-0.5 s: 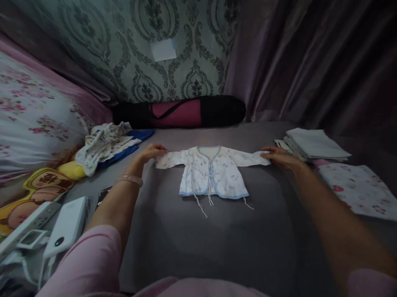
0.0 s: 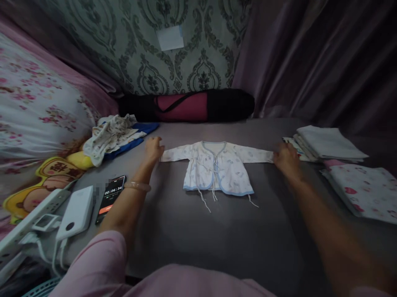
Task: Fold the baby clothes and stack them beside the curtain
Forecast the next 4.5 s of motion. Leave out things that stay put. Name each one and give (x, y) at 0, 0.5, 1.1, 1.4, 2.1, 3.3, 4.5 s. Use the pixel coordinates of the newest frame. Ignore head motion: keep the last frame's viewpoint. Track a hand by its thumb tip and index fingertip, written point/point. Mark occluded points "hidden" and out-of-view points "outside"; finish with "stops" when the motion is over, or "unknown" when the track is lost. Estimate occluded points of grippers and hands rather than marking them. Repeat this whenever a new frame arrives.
left hand: (165, 147)/(164, 141) (214, 182)/(212, 178) (212, 180)/(212, 181) (212, 178)/(213, 181) (208, 176)/(213, 178) (212, 151)/(216, 150) (221, 194)/(221, 190)
right hand: (273, 151)/(273, 145) (218, 179)/(219, 176) (220, 175)/(220, 178) (218, 172)/(218, 172) (216, 175)/(214, 178) (220, 151)/(217, 150) (243, 190)/(243, 189)

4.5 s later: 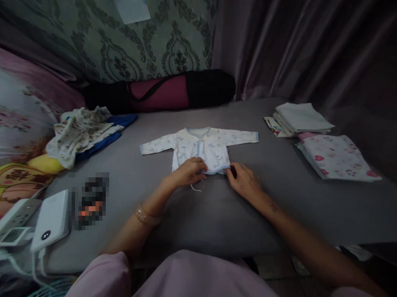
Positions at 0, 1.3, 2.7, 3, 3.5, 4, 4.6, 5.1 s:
left hand: (207, 177)/(208, 173) (180, 132)/(183, 133) (192, 138)/(192, 133) (166, 158)/(167, 164) (174, 171)/(172, 177) (147, 150)/(146, 152) (142, 140)/(142, 144) (140, 143)/(139, 144)
right hand: (228, 170)/(229, 170) (212, 137)/(212, 141) (200, 140)/(206, 132) (195, 150)/(198, 139) (189, 161)/(192, 148) (189, 160)/(192, 150) (173, 140)/(178, 133) (173, 141)/(179, 132)

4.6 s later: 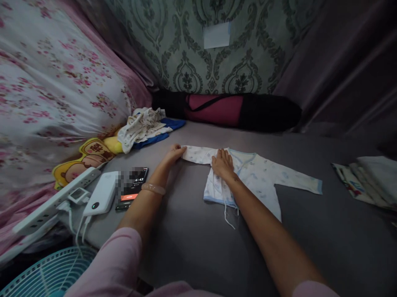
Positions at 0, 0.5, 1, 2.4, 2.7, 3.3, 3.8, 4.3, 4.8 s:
left hand: (185, 147)/(184, 151) (183, 150)/(181, 150) (204, 150)/(205, 144) (184, 150)/(181, 150) (221, 154)/(222, 146) (254, 171)/(255, 158) (260, 169)/(255, 158) stops
right hand: (213, 157)/(219, 150) (213, 157)/(220, 150) (213, 159)/(217, 150) (213, 156)/(220, 150) (248, 157)/(247, 148) (256, 164)/(262, 158) (272, 171)/(284, 168) (311, 181)/(315, 177) (315, 177)/(321, 175)

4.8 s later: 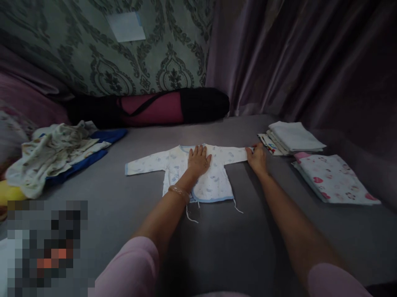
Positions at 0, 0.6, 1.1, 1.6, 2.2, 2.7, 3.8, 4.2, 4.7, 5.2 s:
left hand: (210, 155)/(205, 147) (211, 155)/(206, 147) (211, 156)/(209, 148) (211, 156)/(209, 147) (181, 154)/(175, 146) (188, 171)/(185, 160) (181, 212)/(183, 209) (190, 183)/(194, 181) (205, 155)/(208, 151) (203, 165)/(208, 157)
right hand: (248, 149)/(252, 145) (244, 149)/(242, 147) (213, 152)/(216, 145) (241, 150)/(242, 145) (198, 155)/(202, 146) (202, 172)/(202, 160) (236, 210)/(237, 211) (213, 186)/(212, 188) (195, 181)/(192, 167) (197, 226)/(186, 205)

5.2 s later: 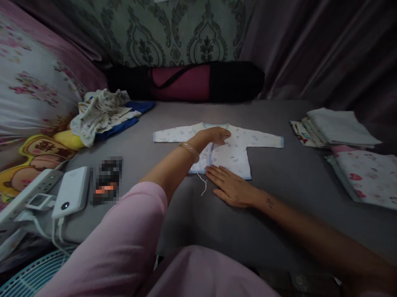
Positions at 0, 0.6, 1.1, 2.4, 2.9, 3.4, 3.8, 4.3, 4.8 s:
left hand: (223, 145)/(230, 138) (198, 130)/(203, 130) (194, 133)/(202, 132) (182, 138)/(187, 135) (216, 151)/(214, 141) (201, 136)/(197, 127) (195, 136)/(187, 129) (190, 133)/(180, 129) (177, 131)/(166, 129)
right hand: (213, 193)/(205, 174) (194, 150)/(190, 141) (192, 163)/(185, 152) (201, 166)/(193, 159) (218, 152)/(220, 142) (236, 138)/(241, 131) (235, 138)/(240, 131) (245, 136)/(252, 132) (256, 136)/(267, 135)

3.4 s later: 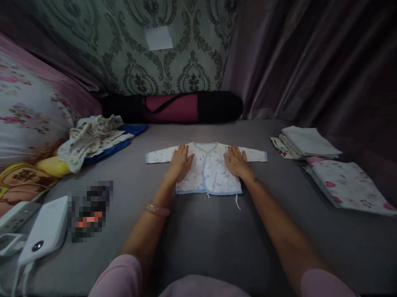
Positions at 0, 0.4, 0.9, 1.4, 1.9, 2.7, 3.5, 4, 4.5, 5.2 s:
white baby shirt with blue trim: (207, 168) (207, 168) (207, 168) (207, 168) (207, 168) (211, 167) (216, 164) (212, 166) (209, 168) (208, 169)
left hand: (193, 155)/(188, 147) (187, 155)/(179, 149) (182, 152)/(173, 149) (170, 151)/(158, 150) (158, 155)/(146, 154) (221, 154)/(224, 148) (230, 155)/(227, 147) unknown
right hand: (225, 155)/(229, 148) (224, 155)/(228, 148) (232, 153)/(239, 148) (242, 152)/(252, 150) (254, 153)/(263, 152) (263, 154)/(262, 154) (260, 137)/(265, 136) (226, 141)/(230, 138) (209, 154)/(205, 144) (219, 155)/(225, 148)

